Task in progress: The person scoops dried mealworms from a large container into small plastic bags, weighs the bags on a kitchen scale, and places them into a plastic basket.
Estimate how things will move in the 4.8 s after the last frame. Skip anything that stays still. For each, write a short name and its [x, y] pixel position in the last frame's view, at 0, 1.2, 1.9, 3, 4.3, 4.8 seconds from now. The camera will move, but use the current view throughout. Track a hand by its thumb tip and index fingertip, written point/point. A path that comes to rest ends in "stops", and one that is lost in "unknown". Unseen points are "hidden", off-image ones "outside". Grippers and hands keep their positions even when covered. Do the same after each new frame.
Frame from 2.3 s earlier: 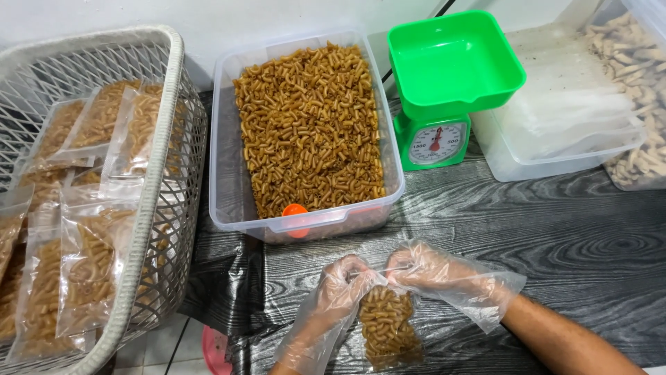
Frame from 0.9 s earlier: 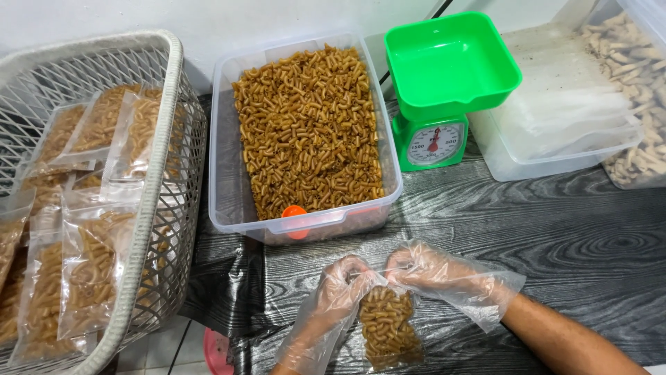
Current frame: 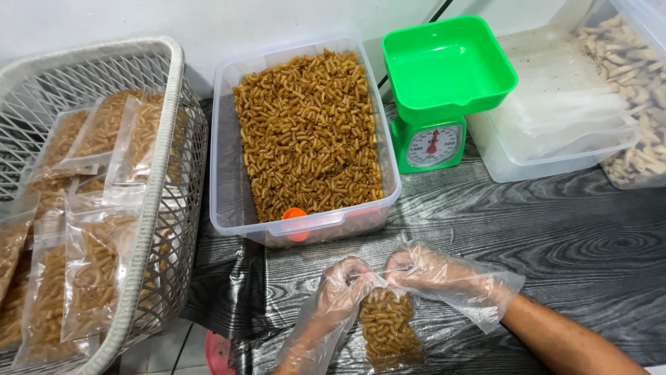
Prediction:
small clear plastic bag of dried mealworms: [389, 326] [389, 325] [387, 316] [379, 302] outside outside
left hand: [372, 274]/[370, 278] [371, 272]/[371, 278] [362, 267]/[364, 272] [354, 258]/[354, 261] outside outside
right hand: [388, 278]/[393, 289] [388, 273]/[393, 288] [391, 266]/[395, 274] [389, 263]/[396, 276] outside outside

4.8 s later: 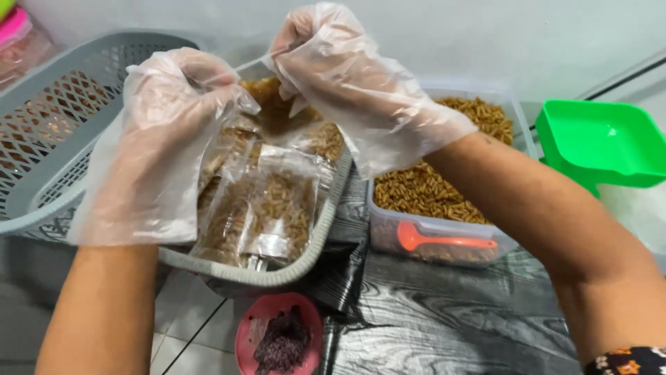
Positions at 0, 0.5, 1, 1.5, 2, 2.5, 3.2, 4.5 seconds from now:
small clear plastic bag of dried mealworms: [273, 102] [238, 106] [259, 90] [247, 102] [250, 91] [250, 105] [268, 87] [243, 86]
left hand: [237, 99]/[230, 84] [214, 113]/[220, 102] [266, 122]/[267, 98] [228, 131]/[223, 132] [224, 78]/[218, 100] [207, 78]/[221, 83] [261, 115]/[257, 96] [262, 89]/[217, 63]
right hand: [284, 65]/[277, 66] [253, 107]/[244, 112] [258, 119]/[249, 121] [263, 103]/[268, 115] [314, 69]/[325, 86] [299, 122]/[276, 113] [267, 43]/[257, 42] [264, 87]/[266, 93]

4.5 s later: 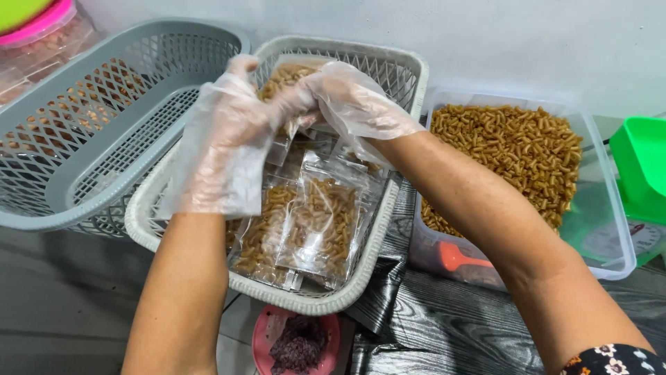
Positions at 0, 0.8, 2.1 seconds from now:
small clear plastic bag of dried mealworms: [288, 89] [285, 101] [422, 130]
left hand: [313, 95]/[262, 62] [262, 146]/[285, 102] [607, 178]/outside
right hand: [306, 87]/[307, 93] [299, 108]/[307, 118] [632, 157]/[625, 121]

